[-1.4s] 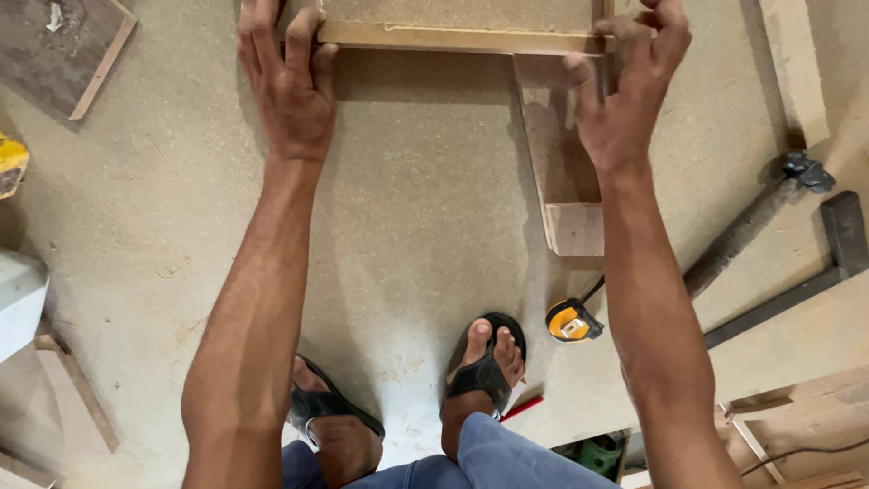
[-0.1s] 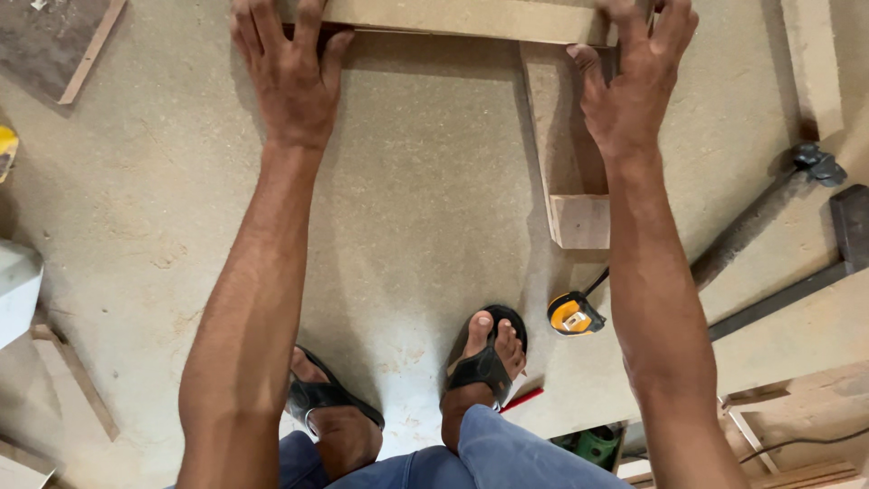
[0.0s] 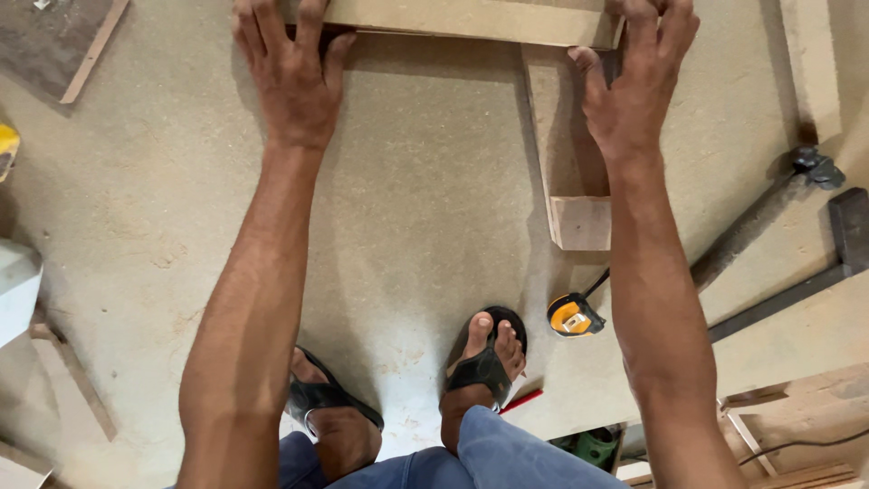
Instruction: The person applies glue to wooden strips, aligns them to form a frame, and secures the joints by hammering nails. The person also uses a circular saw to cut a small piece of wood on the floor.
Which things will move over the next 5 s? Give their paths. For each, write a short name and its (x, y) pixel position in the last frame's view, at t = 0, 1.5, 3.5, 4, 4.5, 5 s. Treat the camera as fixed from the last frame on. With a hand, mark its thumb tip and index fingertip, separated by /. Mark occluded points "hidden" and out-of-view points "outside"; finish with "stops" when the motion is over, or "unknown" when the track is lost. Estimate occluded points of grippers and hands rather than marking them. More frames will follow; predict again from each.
short light wooden strip: (462, 19) (467, 21) (481, 80) (626, 335) (619, 335) (627, 303)
green circular saw: hidden hidden (557, 370) (557, 370) (597, 392) (723, 479)
left hand: (349, 38)/outside (321, 25)/outside (453, 103)/(477, 68) (613, 343)/(642, 319) (608, 342)/(629, 324) (619, 318)/(639, 305)
right hand: (563, 51)/(613, 8) (586, 46)/outside (617, 382)/(611, 376) (620, 445)/(619, 439) (565, 401)/(559, 395) (665, 463)/(653, 451)

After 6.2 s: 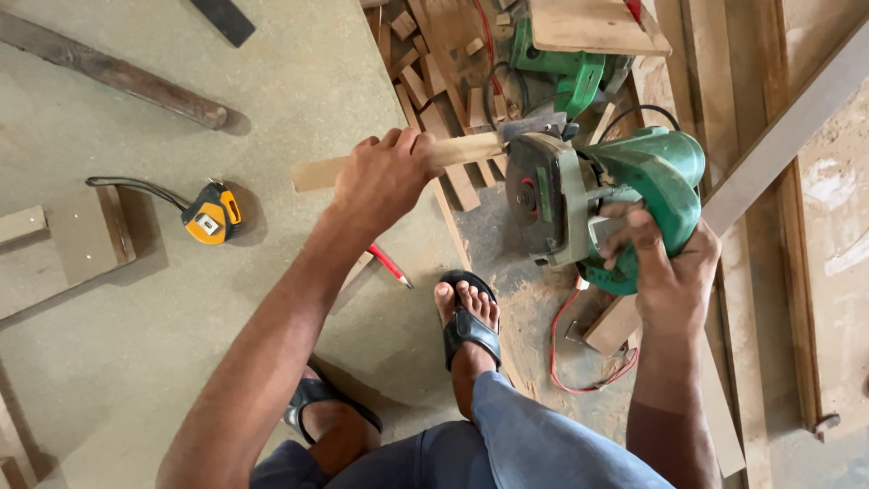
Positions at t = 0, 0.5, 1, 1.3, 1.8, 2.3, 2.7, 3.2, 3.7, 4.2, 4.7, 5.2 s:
short light wooden strip: (401, 159) (396, 148) (367, 128) (400, 155) (387, 170) (363, 174) (345, 179) (75, 192) (13, 268) (33, 263) (17, 275) (30, 257)
green circular saw: (597, 201) (637, 201) (850, 149) (666, 211) (584, 192) (609, 172) (576, 223) (662, 257) hidden hidden hidden hidden
left hand: (438, 171)/(421, 147) (398, 165)/(396, 143) (384, 144)/(361, 110) (421, 169)/(407, 136) (427, 177)/(406, 156) (410, 184)/(394, 156) (391, 182)/(370, 148) (71, 235)/(40, 225) (25, 243)/outside (57, 243)/outside (56, 328)/outside (66, 315)/(31, 326)
right hand: (633, 214)/(628, 209) (703, 236)/(683, 224) outside (749, 230)/(728, 224) (632, 211)/(632, 199) (672, 181)/(663, 161) (640, 206)/(617, 214) (712, 221)/(677, 224) (525, 179)/(524, 186) (388, 45)/outside (66, 218)/outside (61, 206)/(5, 189)

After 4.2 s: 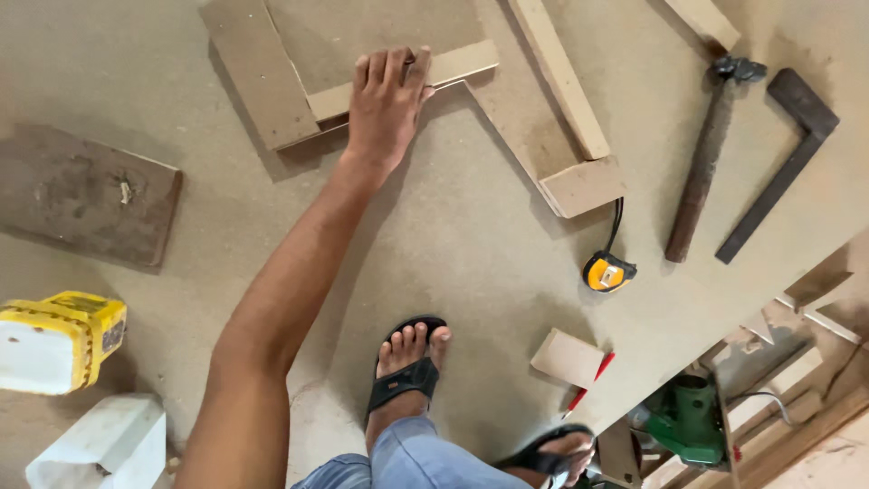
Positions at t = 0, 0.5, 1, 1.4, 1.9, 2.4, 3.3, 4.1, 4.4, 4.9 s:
short light wooden strip: (403, 82) (397, 75) (407, 72) (407, 75) (409, 73) (413, 72) (411, 63) (408, 71) stops
wooden panel with attached frame strips: (407, 34) (407, 34) (407, 34) (407, 34) (407, 34) (412, 23) (406, 10) (404, 22) stops
left hand: (430, 93)/(424, 50) (355, 129)/(320, 93) (353, 123)/(335, 102) (349, 119)/(334, 114) (349, 118)/(335, 112) (351, 119)/(332, 111) (348, 105)/(331, 94) (352, 111)/(329, 89) (362, 118)/(313, 72) (346, 114)/(315, 72)
right hand: (792, 299)/(819, 284) (459, 94)/(478, 41) (463, 84)/(481, 51) (466, 86)/(481, 51) (467, 86)/(480, 52) (469, 87)/(481, 51) (470, 83)/(483, 49) (469, 87)/(484, 52) (471, 90)/(505, 31) (474, 94)/(503, 45)

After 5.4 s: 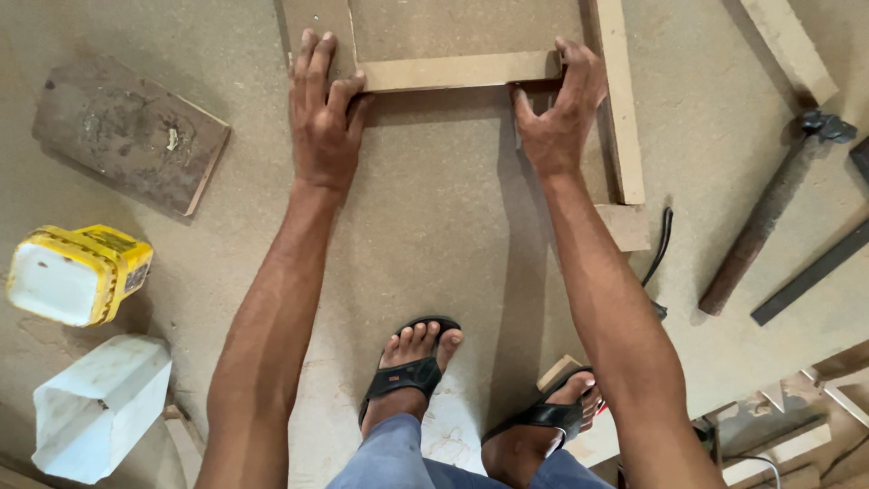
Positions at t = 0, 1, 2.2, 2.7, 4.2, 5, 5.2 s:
short light wooden strip: (459, 71) (454, 76) (456, 30) (234, 153) stops
ball-peen hammer: (766, 208) (766, 208) (766, 208) (766, 208) (766, 208) (773, 164) (772, 120)
small bunch of nails: hidden hidden hidden hidden hidden (231, 268) (216, 257)
left hand: (371, 96)/(360, 84) (373, 96)/(357, 89) (329, 220)/(309, 189) (406, 204)/(392, 208) (144, 330)/(138, 320) (241, 267)/(239, 257) (197, 261)/(194, 240)
right hand: (515, 90)/(560, 44) (516, 92)/(552, 48) (519, 44)/outside (748, 146)/(795, 72) (311, 209)/(302, 177) (720, 163)/(818, 160) (739, 145)/(793, 131)

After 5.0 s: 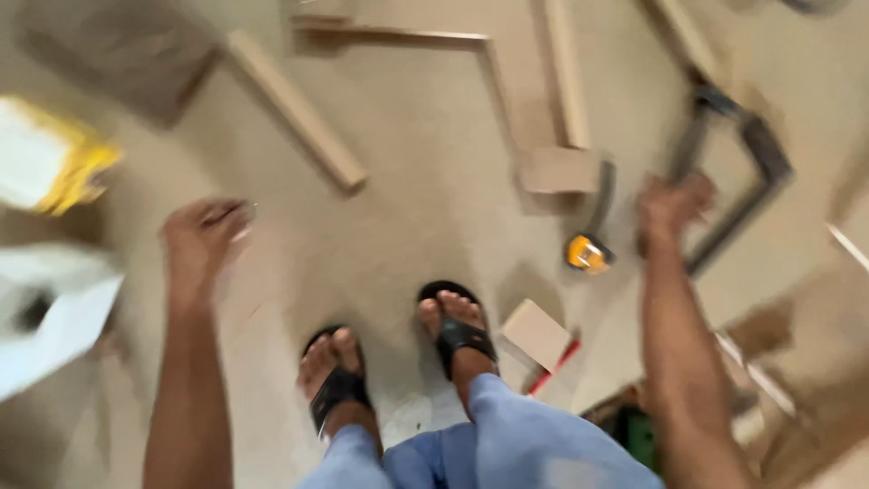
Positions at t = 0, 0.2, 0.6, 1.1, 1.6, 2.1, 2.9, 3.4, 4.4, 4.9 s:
short light wooden strip: (296, 110) (296, 110) (296, 110) (296, 110) (296, 110) (296, 110) (280, 84) (273, 86) (260, 84) (260, 84)
ball-peen hammer: (686, 160) (679, 137) (620, 103) (336, 67) (340, 64) (333, 59) outside outside (366, 91) (376, 106)
small bunch of nails: (234, 213) (223, 197) (207, 189) stops
left hand: (239, 218)/(237, 211) (195, 202)/(195, 182) (199, 195)/(195, 185) (259, 147)/(253, 137) (214, 15)/(206, 14) (221, 14)/(211, 9) (259, 20)/outside (257, 27)/outside (205, 189)/(202, 181) (257, 183)/(248, 175)
right hand: (650, 166)/(711, 162) (658, 157)/(689, 150) (593, 111)/(592, 113) (346, 95)/(361, 106) (350, 94)/(368, 104) (348, 97)/(366, 105) (328, 70)/(342, 42) (322, 44)/(328, 39) (376, 123)/(386, 125) (386, 137)/(400, 137)

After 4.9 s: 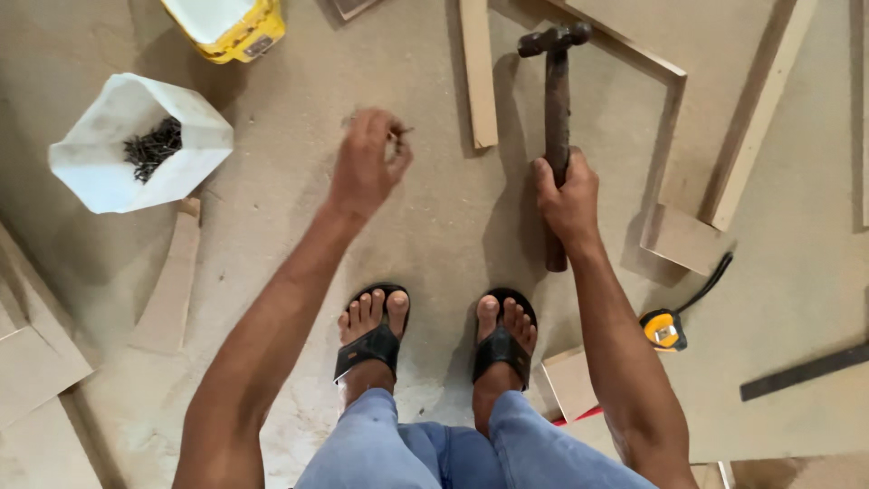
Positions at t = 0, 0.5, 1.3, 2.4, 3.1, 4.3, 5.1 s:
ball-peen hammer: (557, 133) (554, 137) (554, 135) (554, 138) (540, 185) (561, 174) (546, 127)
left hand: (408, 145)/(406, 135) (446, 160)/(441, 152) (418, 115)/(424, 106) (487, 131)/(487, 122) (487, 137)/(483, 123) (490, 152)/(473, 100) (342, 155)/(335, 148)
right hand: (541, 162)/(552, 167) (536, 161)/(549, 167) (537, 160)/(550, 167) (539, 160)/(552, 171) (543, 233)/(563, 216) (548, 224)/(568, 216) (531, 141)/(529, 155)

